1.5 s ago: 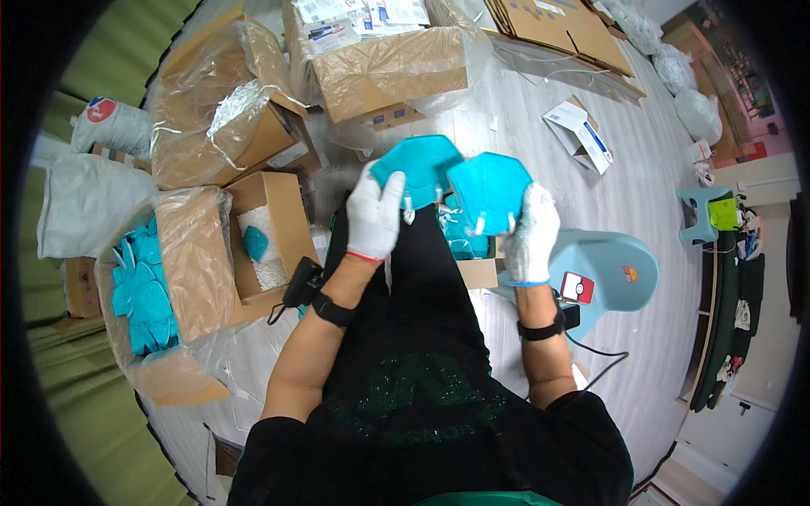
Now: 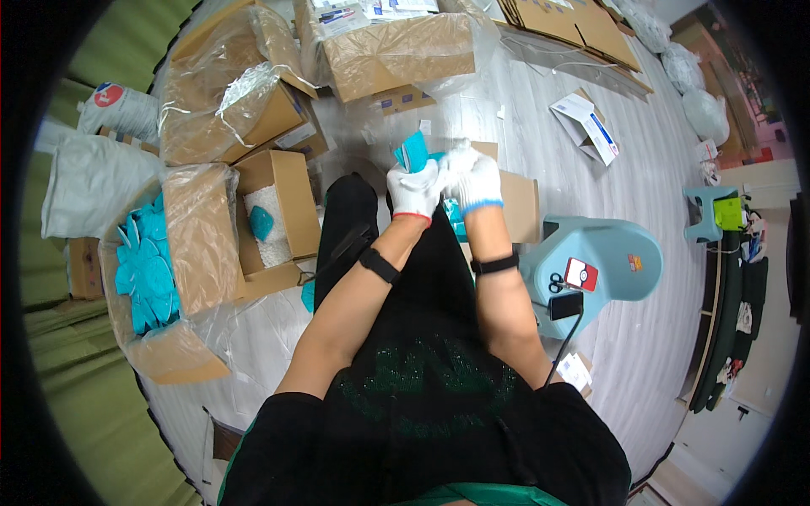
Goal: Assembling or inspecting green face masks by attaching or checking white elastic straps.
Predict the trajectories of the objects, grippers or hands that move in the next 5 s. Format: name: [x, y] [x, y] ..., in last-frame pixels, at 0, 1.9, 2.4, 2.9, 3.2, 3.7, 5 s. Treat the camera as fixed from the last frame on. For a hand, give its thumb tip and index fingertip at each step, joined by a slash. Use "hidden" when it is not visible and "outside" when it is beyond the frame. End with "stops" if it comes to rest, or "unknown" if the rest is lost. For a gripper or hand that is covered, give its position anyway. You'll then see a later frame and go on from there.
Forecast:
teal face mask: [411, 153] [369, 241] hidden hidden hidden hidden hidden
teal face mask: [419, 153] [375, 242] hidden hidden hidden hidden hidden
bunch of white elastic straps: hidden hidden [450, 193] [445, 209] [427, 204] [426, 329] [472, 215]
left hand: [428, 157]/[428, 162] [354, 226]/[351, 230] [215, 221]/[214, 210] [431, 209]/[427, 207] [423, 231]/[421, 226] [368, 342]/[354, 333] [445, 212]/[455, 216]
right hand: [465, 145]/[466, 150] [533, 130]/[526, 134] [483, 133]/[473, 143] [471, 131]/[461, 140] [424, 182]/[421, 195] [452, 344]/[465, 345] [500, 152]/[472, 159]

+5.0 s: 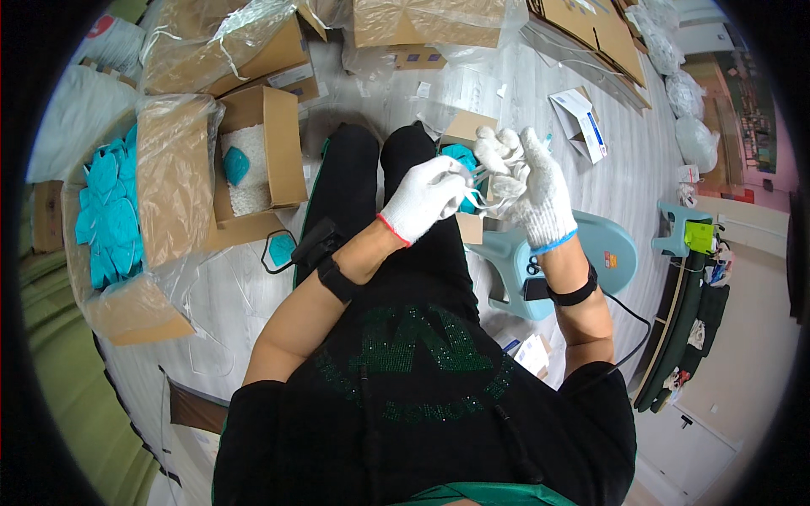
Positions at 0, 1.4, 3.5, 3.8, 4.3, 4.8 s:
bunch of white elastic straps: [491, 187] [508, 184] [395, 158] [379, 129] outside hidden
left hand: [464, 179]/[472, 185] [479, 200]/[476, 202] [310, 135]/[297, 120] [388, 146]/[378, 129] outside [284, 103]/[282, 99]
right hand: [530, 131]/[502, 131] [568, 122]/[551, 130] [416, 127]/[401, 137] [394, 114]/[368, 117] [474, 182]/[461, 184] [466, 202]/[467, 199]

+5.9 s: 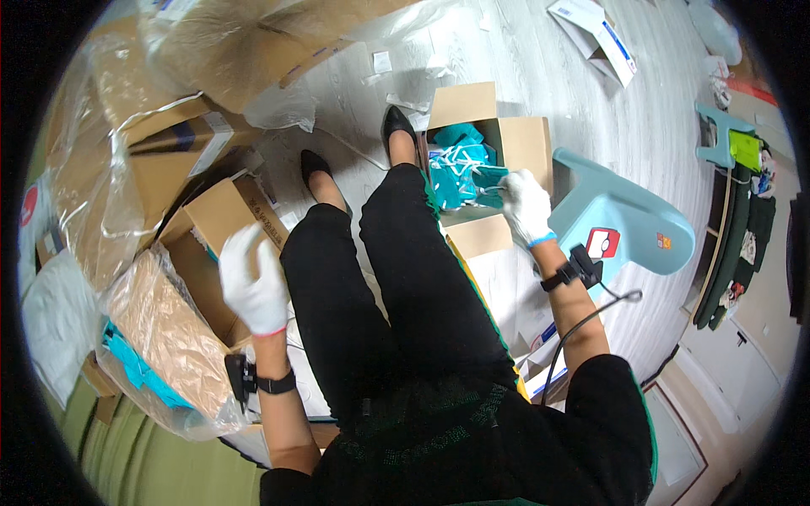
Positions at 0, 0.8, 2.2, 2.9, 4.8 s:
teal face mask: [483, 183] [348, 211] [372, 281] [405, 189] [264, 370]
teal face mask: [489, 188] [567, 229] [457, 292] [413, 190] [272, 369]
left hand: [264, 245]/[259, 229] [333, 241]/[311, 224] [360, 293]/[369, 250] [442, 223]/[436, 215] [260, 374]/[257, 369]
right hand: [506, 192]/[506, 189] [607, 226]/[597, 205] [443, 350]/[457, 294] [495, 131]/[492, 161] [505, 104]/[512, 99]

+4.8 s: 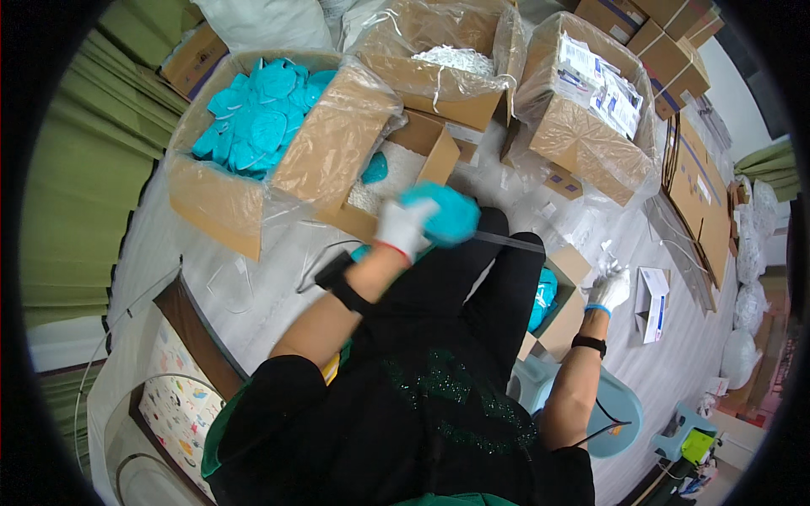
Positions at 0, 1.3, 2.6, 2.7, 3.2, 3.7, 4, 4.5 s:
bunch of white elastic straps: [610, 271] [560, 265] [637, 351] [636, 342] [598, 309] [601, 303] [582, 314] [574, 287]
left hand: [437, 209]/[433, 206] [552, 250]/[558, 234] [432, 247]/[425, 238] [453, 199]/[444, 212] [593, 278]/[588, 297] [574, 308]/[571, 310] [559, 318]/[545, 326] [557, 286]/[565, 290]
right hand: [600, 272]/[603, 275] [587, 244]/[574, 239] [656, 333]/[644, 341] [660, 324]/[653, 332] [630, 274]/[611, 275] [652, 261]/[640, 276] [631, 267]/[617, 278] [602, 258]/[587, 263]

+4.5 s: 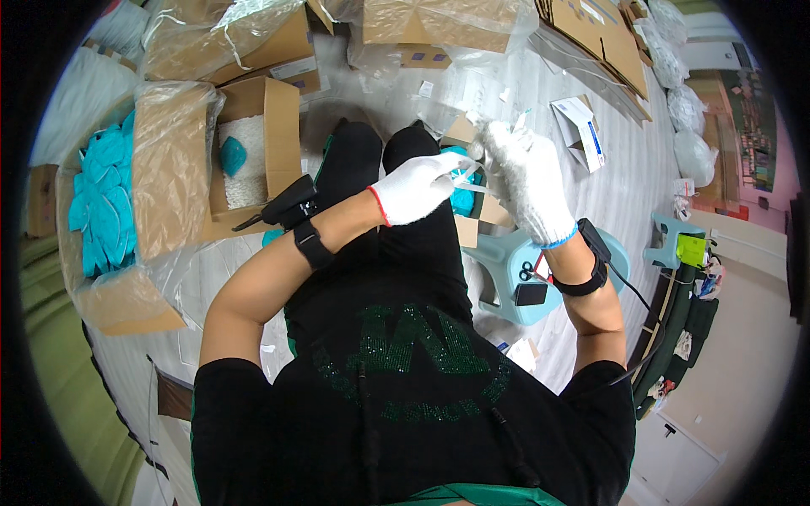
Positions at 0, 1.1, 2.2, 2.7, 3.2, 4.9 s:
bunch of white elastic straps: [473, 175] [458, 212] [445, 227] [435, 260] [566, 208] outside
left hand: [454, 180]/[466, 179] [435, 233]/[428, 229] [433, 233]/[419, 255] [428, 296]/[415, 289] [349, 268]/[338, 276] [262, 18]/[252, 12]
right hand: [490, 129]/[475, 142] [443, 229]/[456, 235] [457, 184]/[468, 185] [428, 281]/[455, 275] [557, 175]/[567, 179] [435, 169]/[417, 170]

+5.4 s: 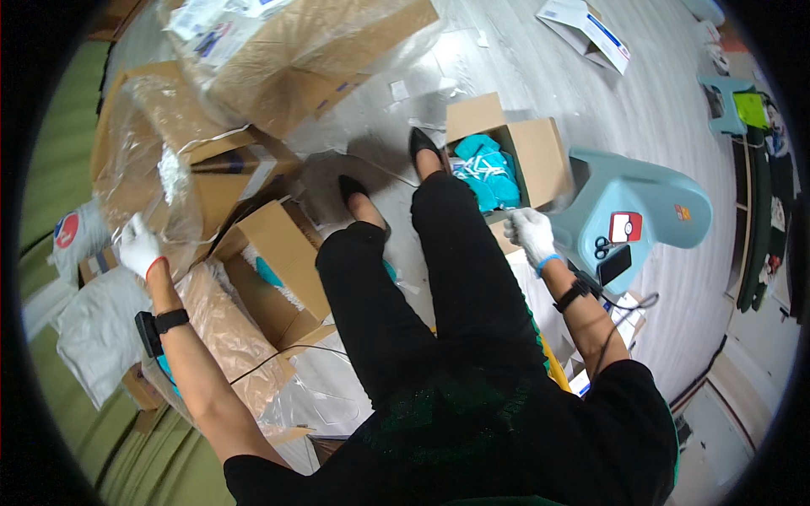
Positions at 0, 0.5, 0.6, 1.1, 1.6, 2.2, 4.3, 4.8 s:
teal face mask: hidden [486, 194] [486, 196] [499, 200] [520, 261] [412, 190] [439, 354] [393, 269]
teal face mask: hidden hidden hidden [499, 207] [532, 266] [506, 360] [468, 355] [414, 266]
left hand: [135, 216]/[134, 220] [154, 231]/[132, 218] [173, 246]/[150, 233] [237, 252]/[214, 234] [520, 232]/[530, 206] [376, 226]/[381, 200] [443, 368]/[467, 327] [327, 283]/[357, 244]
right hand: [513, 213]/[507, 218] [494, 203]/[516, 182] [490, 204]/[515, 182] [510, 198]/[514, 195] [569, 257]/[566, 249] [545, 343]/[541, 338] [558, 107]/[541, 104] [431, 272]/[434, 252]

